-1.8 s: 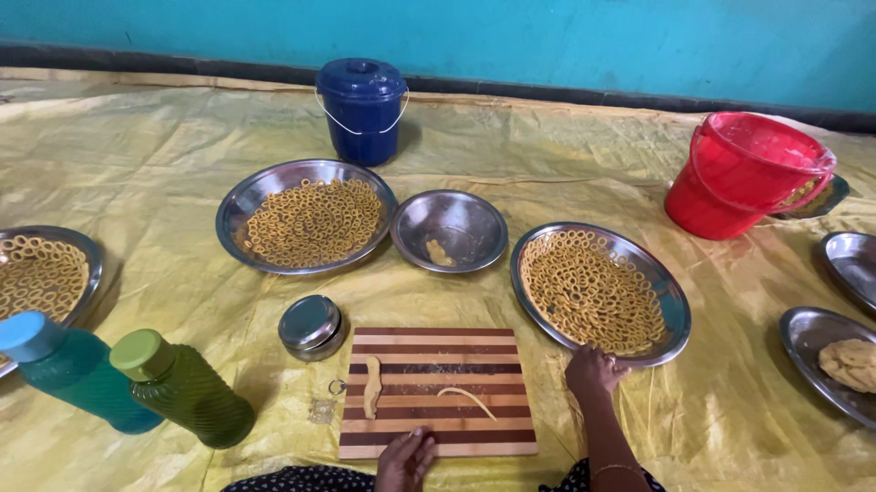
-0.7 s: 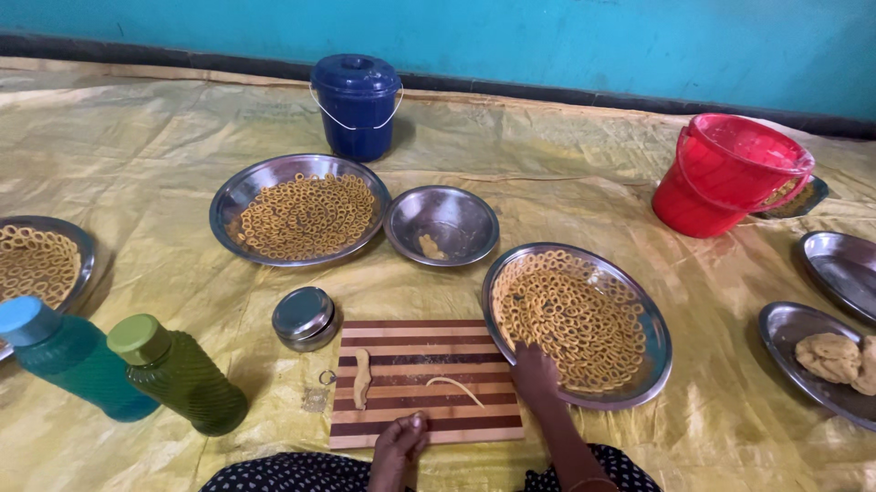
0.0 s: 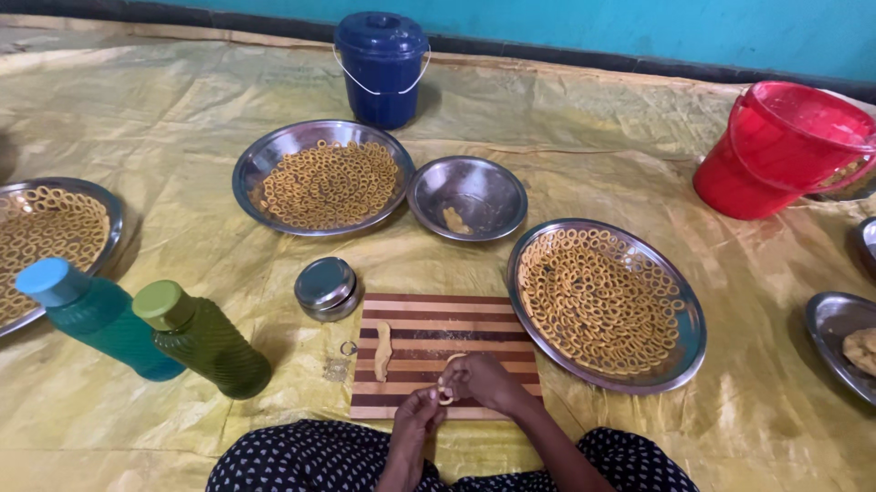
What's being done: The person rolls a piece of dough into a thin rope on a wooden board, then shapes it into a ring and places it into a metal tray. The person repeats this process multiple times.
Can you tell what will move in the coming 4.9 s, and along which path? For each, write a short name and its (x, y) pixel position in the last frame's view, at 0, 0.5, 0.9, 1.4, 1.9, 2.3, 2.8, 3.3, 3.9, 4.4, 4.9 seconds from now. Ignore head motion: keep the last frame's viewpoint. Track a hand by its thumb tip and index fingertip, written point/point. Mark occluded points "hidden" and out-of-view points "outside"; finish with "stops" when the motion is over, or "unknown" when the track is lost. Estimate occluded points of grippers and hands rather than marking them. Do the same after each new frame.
thin piece of dough: (456, 357) (456, 357) (456, 357) (456, 357) (456, 357) (455, 355) (472, 387) (456, 387) (446, 396) (456, 397) (457, 401)
small dough ring: (445, 396) (550, 298) (528, 288) hidden hidden hidden hidden hidden hidden hidden hidden
left hand: (435, 391)/(444, 395) (425, 387)/(439, 391) (426, 391)/(437, 392) (425, 392)/(435, 393) (426, 387)/(435, 388) (424, 389)/(436, 390) (446, 400)/(456, 402) (444, 401)/(445, 397) (443, 402)/(441, 393) (451, 410)/(453, 397) (448, 412)/(449, 405)
right hand: (450, 388)/(447, 383) (544, 303)/(551, 298) (526, 291)/(533, 285) (526, 288)/(524, 282) (470, 344)/(468, 338) (468, 360)/(468, 350) (473, 381)/(471, 379) (471, 393)/(471, 381) (464, 403)/(462, 387) stops

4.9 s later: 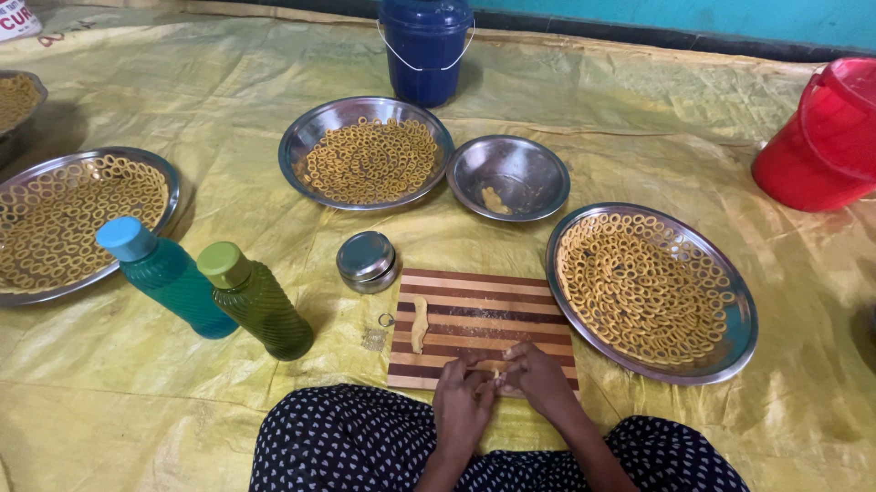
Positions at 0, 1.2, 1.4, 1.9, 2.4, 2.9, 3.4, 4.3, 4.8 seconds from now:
thin piece of dough: (497, 374) (504, 339) (504, 339) hidden hidden hidden hidden hidden hidden
left hand: (488, 383)/(489, 377) (482, 375)/(489, 372) (482, 376)/(487, 373) (476, 366)/(487, 371) (481, 373)/(489, 370) (482, 371)/(490, 367) (478, 365)/(486, 369) (482, 372)/(489, 368) (477, 364)/(489, 366)
right hand: (507, 375)/(505, 360) (494, 357)/(488, 354) stops

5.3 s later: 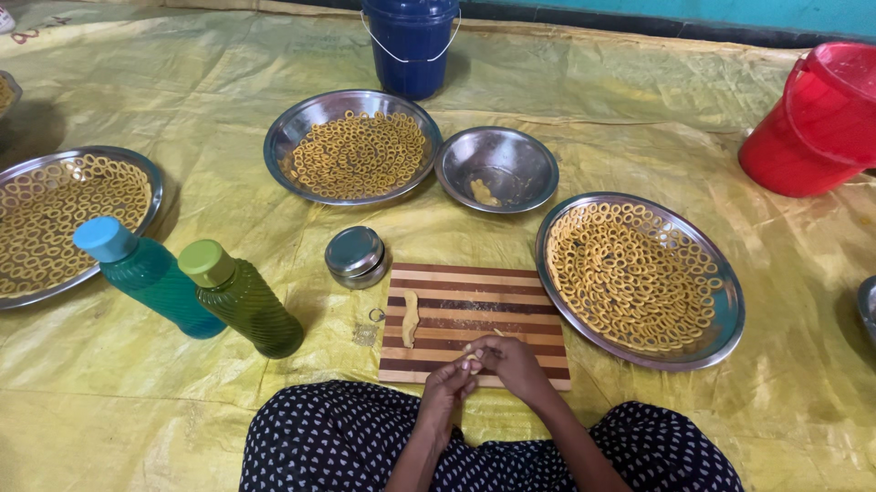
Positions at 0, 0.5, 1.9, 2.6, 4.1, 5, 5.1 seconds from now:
small dough ring: (474, 361) (466, 360) (555, 276) hidden hidden hidden hidden
left hand: (470, 363)/(479, 364) (458, 356)/(467, 355) (451, 352)/(460, 351) (447, 354)/(456, 354) (416, 361)/(412, 352) stops
right hand: (478, 353)/(469, 351) (472, 358)/(465, 353) (558, 275)/(557, 270) (499, 346)/(506, 332) (443, 358)/(472, 328) (432, 381)/(458, 346) (431, 384)/(452, 350)

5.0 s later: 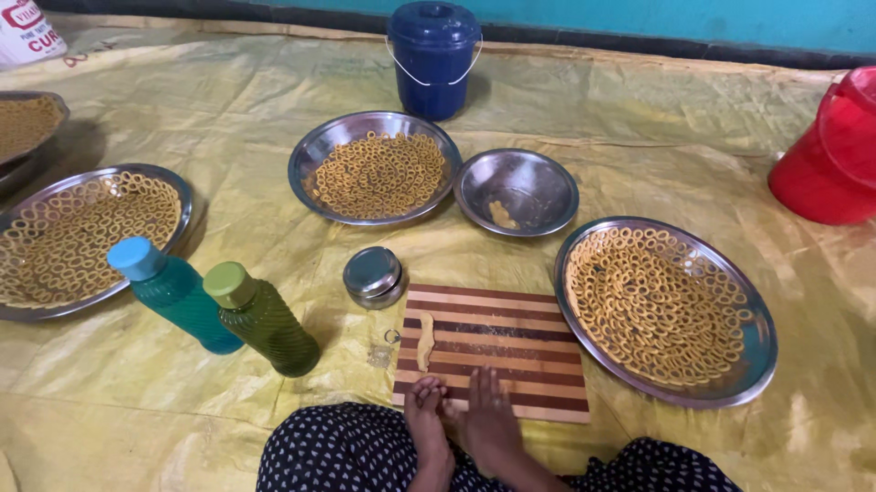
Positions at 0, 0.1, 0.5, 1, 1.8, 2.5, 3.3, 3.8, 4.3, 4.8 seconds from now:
right hand: (450, 406)/(478, 371) (450, 410)/(472, 375) (450, 408)/(476, 375) (452, 396)/(476, 369) (450, 400)/(475, 373) (444, 405)/(473, 366) (444, 404)/(472, 366) (446, 392)/(478, 357) (477, 365)/(499, 342) (512, 363)/(517, 360)

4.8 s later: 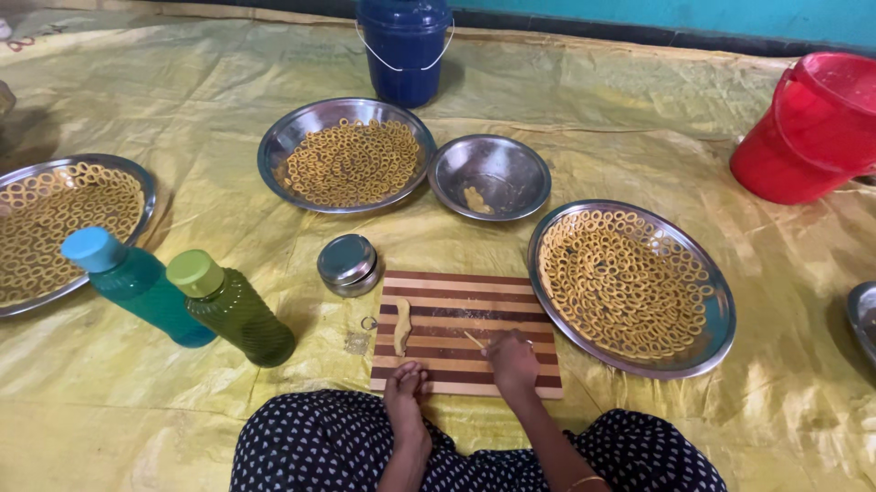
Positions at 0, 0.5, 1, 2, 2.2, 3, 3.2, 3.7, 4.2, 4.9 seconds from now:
thin piece of dough: (475, 342) (475, 361) (480, 380) (464, 291) (466, 295) (464, 301) (467, 300) (468, 298) (456, 299) (463, 296)
left hand: (415, 371)/(416, 364) (437, 376)/(442, 368) (475, 398)/(481, 391) (450, 294)/(455, 294) (455, 300)/(457, 296) (461, 311)/(462, 304) (462, 310)/(464, 303) (464, 305)/(463, 296) (452, 304)/(457, 303) (453, 299)/(460, 298)
right hand: (489, 348)/(494, 345) (484, 364)/(485, 358) (491, 369)/(484, 364) (480, 291)/(476, 291) (484, 300)/(479, 302) (472, 305)/(472, 301) (473, 304)/(473, 301) (480, 300)/(482, 296) stops

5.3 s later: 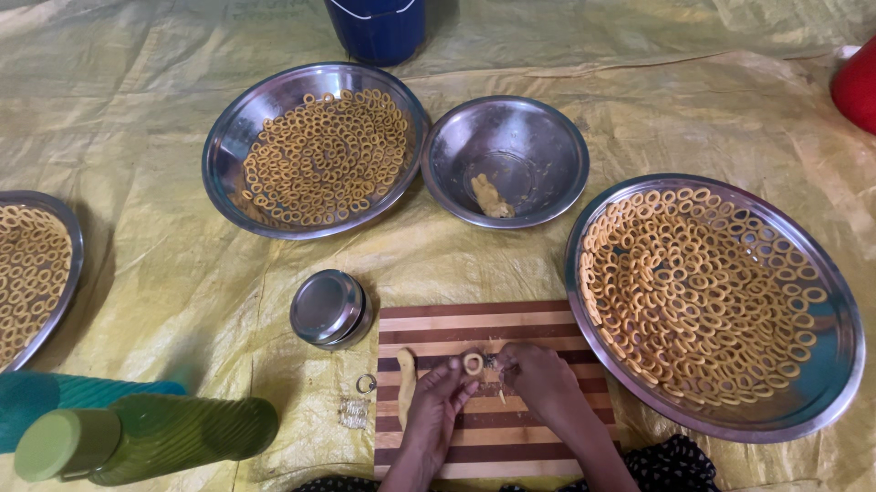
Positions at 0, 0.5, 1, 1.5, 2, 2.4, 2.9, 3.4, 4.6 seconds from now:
right hand: (504, 375)/(503, 365) (505, 374)/(503, 365) (491, 362)/(481, 352) (484, 365)/(479, 355) (566, 320)/(566, 315) (625, 316)/(620, 314) (621, 323)/(616, 316) (622, 338)/(617, 311) (627, 339)/(612, 318)

